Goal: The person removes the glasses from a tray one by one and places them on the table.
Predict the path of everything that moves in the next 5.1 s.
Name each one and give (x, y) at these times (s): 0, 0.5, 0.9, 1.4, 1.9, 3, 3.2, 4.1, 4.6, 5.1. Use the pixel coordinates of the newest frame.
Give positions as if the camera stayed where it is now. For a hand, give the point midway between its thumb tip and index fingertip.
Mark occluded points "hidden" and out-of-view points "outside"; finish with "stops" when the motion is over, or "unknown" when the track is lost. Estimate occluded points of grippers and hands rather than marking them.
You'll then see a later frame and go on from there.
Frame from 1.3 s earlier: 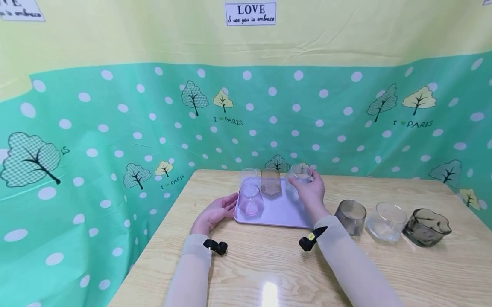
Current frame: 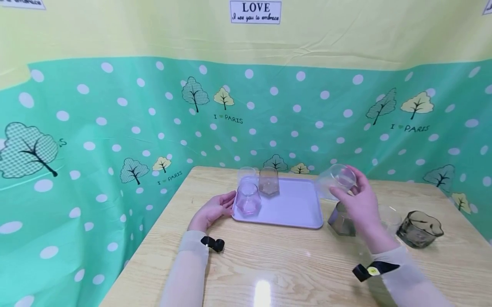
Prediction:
clear faceted glass: (335, 183) (387, 187) (436, 195) (469, 210) hidden (466, 237) stops
right hand: (339, 175) (395, 180) (448, 189) (488, 201) unknown

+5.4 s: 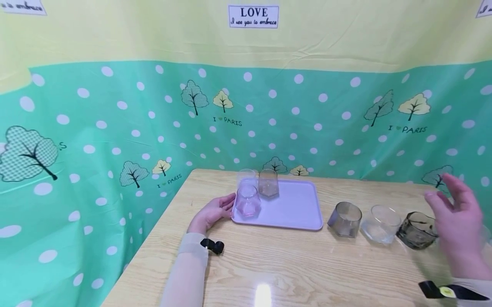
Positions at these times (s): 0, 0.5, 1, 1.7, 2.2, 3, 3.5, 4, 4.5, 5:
pink faceted glass: (248, 202) (248, 202) (248, 202) (248, 202) (248, 202) (248, 202) (248, 202) (251, 202) (260, 202) (278, 208)
right hand: (438, 184) (372, 175) (288, 191) (247, 198) (245, 197) (244, 197) (245, 197) (247, 197) (256, 197) (275, 204)

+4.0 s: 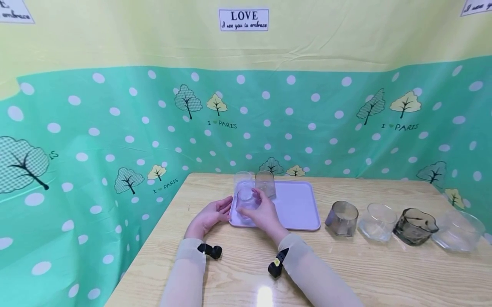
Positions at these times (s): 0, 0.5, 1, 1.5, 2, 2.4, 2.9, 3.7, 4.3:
pink faceted glass: (248, 205) (256, 204) (275, 210) (292, 221) (314, 235) (330, 245) (345, 250) (351, 250) (351, 249)
right hand: (243, 199) (252, 199) (271, 206) (289, 221) (312, 235) (328, 245) (344, 250) (351, 249) (351, 247)

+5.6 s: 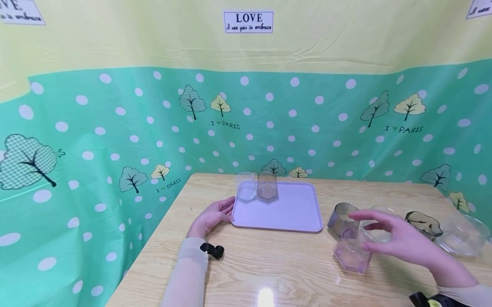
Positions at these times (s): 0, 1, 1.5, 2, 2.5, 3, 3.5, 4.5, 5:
right hand: (355, 232) (272, 197) (266, 193) (271, 187) (268, 182) stops

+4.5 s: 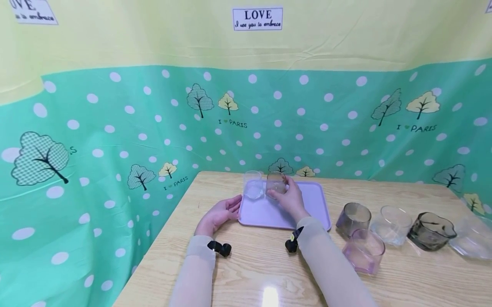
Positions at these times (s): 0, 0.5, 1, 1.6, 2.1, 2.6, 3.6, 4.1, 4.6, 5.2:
amber faceted glass: (276, 187) (277, 186) (282, 167) (334, 169) (373, 185) (400, 208) (414, 245) (408, 255) (407, 261) (406, 261)
right hand: (274, 183) (275, 181) (282, 164) (335, 165) (376, 178) (399, 200) (414, 242) (407, 255) stops

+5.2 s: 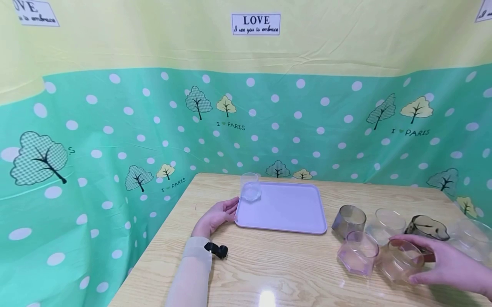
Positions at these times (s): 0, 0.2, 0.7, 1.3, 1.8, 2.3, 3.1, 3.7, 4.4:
right hand: (399, 259) (399, 257) (400, 255) (406, 241) (376, 209) (298, 196) (268, 193) (257, 195) (254, 187)

